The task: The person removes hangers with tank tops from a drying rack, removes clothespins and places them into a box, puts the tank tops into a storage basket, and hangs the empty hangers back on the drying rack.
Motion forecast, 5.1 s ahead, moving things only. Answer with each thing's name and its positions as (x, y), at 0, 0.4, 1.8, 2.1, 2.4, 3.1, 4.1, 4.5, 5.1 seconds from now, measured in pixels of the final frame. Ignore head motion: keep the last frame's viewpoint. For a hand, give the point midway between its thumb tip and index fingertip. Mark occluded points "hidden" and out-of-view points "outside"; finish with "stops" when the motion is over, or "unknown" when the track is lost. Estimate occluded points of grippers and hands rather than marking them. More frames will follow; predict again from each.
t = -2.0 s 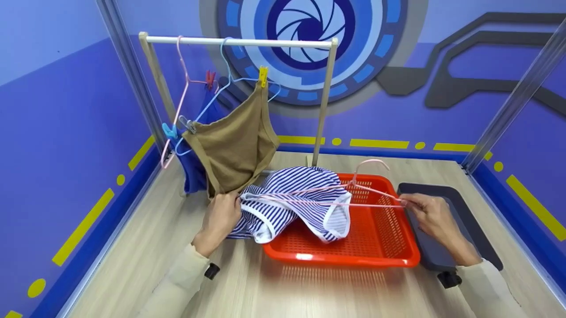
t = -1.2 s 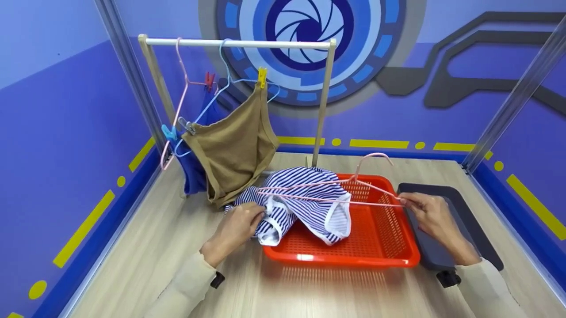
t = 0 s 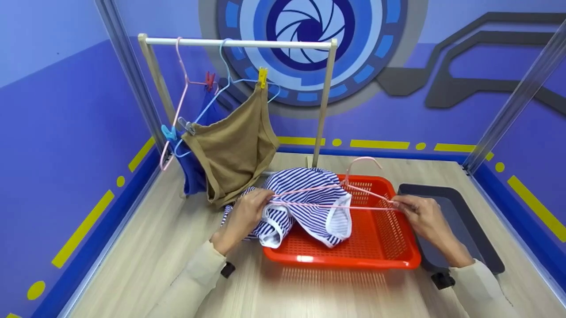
pink wire hanger: (340, 189) (336, 184) (293, 146) (282, 136) (266, 127) (251, 106) (267, 87) (276, 95) (280, 94)
left hand: (275, 199) (271, 196) (230, 182) (218, 179) (204, 174) (197, 155) (225, 131) (235, 137) (247, 147)

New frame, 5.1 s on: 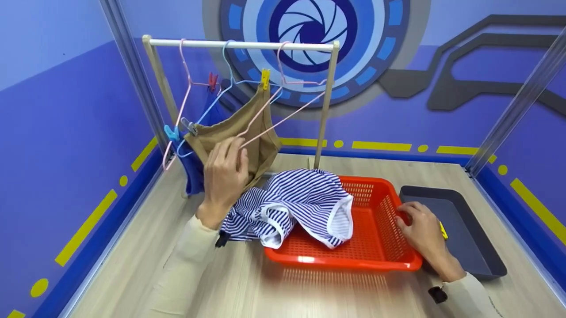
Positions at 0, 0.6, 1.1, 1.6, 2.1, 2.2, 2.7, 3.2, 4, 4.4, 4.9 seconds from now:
navy and white striped tank top: (298, 204) (298, 204) (299, 203) (299, 202) (307, 199) (312, 200) (308, 211) (299, 211) (298, 210) (303, 206) (310, 210)
left hand: (249, 148) (268, 190) (274, 211) (271, 214) (293, 192) (302, 193) (322, 210) (288, 187) (268, 201) (277, 183) (306, 177)

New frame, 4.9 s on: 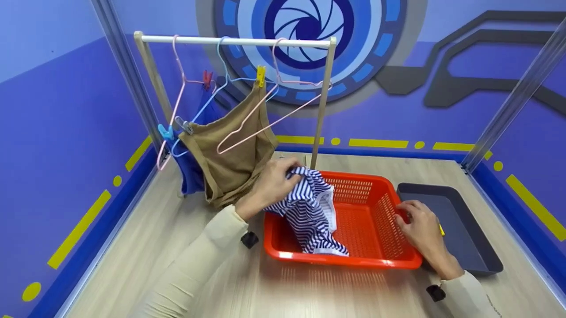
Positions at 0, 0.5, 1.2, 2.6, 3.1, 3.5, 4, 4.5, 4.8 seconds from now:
navy and white striped tank top: (307, 208) (305, 217) (301, 212) (302, 207) (302, 204) (299, 200) (305, 199) (324, 197) (322, 219)
left hand: (303, 176) (322, 204) (275, 174) (275, 171) (273, 160) (275, 152) (299, 142) (334, 136) (339, 145)

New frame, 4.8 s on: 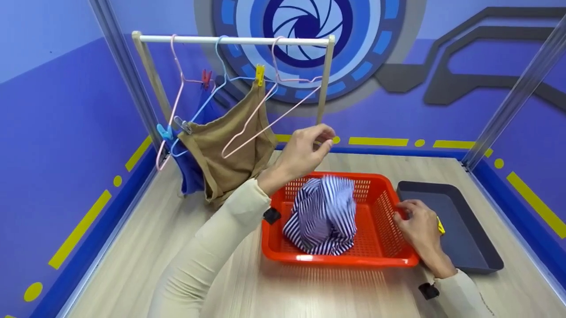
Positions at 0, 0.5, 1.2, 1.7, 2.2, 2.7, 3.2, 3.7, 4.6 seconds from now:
light blue wire hanger: (224, 87) (224, 87) (224, 87) (226, 87) (225, 88) (225, 87) (224, 83) (217, 75) (188, 91)
khaki brown tank top: (231, 148) (231, 148) (231, 148) (234, 148) (233, 149) (233, 148) (232, 146) (226, 142) (211, 159)
yellow clothespin: (260, 75) (260, 75) (260, 75) (263, 76) (261, 75) (259, 75) (261, 71) (256, 60) (234, 72)
gray clothespin: (182, 125) (182, 125) (182, 125) (177, 122) (180, 123) (185, 124) (177, 120) (167, 118) (119, 156)
left hand: (337, 144) (308, 151) (241, 136) (193, 134) (189, 135) (194, 140) (186, 133) (176, 134) (132, 170)

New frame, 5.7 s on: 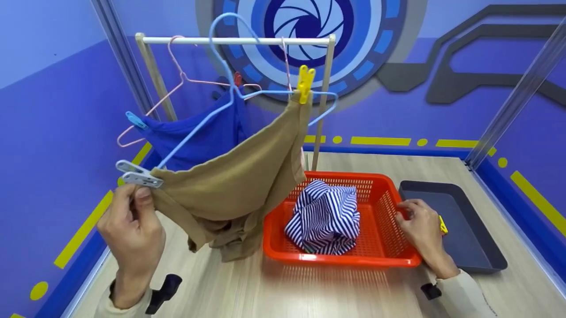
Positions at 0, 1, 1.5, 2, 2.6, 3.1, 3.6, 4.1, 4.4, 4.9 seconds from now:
light blue wire hanger: (237, 108) (336, 87) (350, 120) (343, 158) (342, 174) (341, 177) stops
khaki brown tank top: (241, 185) (310, 165) (321, 185) (323, 208) (318, 218) stops
yellow clothespin: (304, 84) (405, 76) (413, 117) (395, 160) (387, 179) (388, 183) stops
gray clothespin: (139, 175) (235, 129) (266, 150) (270, 175) (275, 184) (273, 188) (273, 191) stops
left hand: (151, 189) (243, 147) (271, 165) (273, 188) (277, 196) (276, 198) (275, 201) stops
right hand: (401, 213) (401, 213) (401, 213) (402, 214) (402, 214) (402, 215) (406, 200) (394, 182) stops

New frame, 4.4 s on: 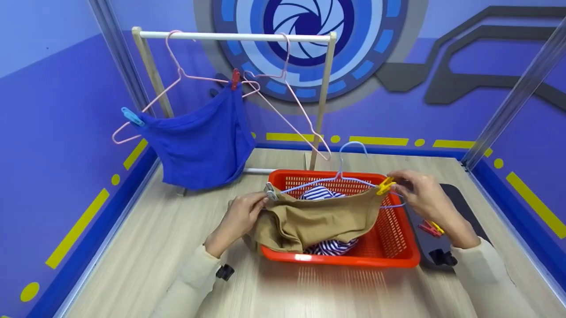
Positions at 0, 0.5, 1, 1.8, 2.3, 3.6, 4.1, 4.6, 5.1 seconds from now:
khaki brown tank top: (316, 221) (317, 220) (319, 219) (319, 222) (319, 223) (319, 222) (319, 223) (312, 225) (301, 231)
yellow clothespin: (386, 186) (388, 185) (394, 187) (410, 180) (436, 184) (415, 216) stops
right hand: (392, 186) (396, 185) (403, 186) (423, 180) (438, 180) (428, 180) (384, 173) (315, 183) (276, 195)

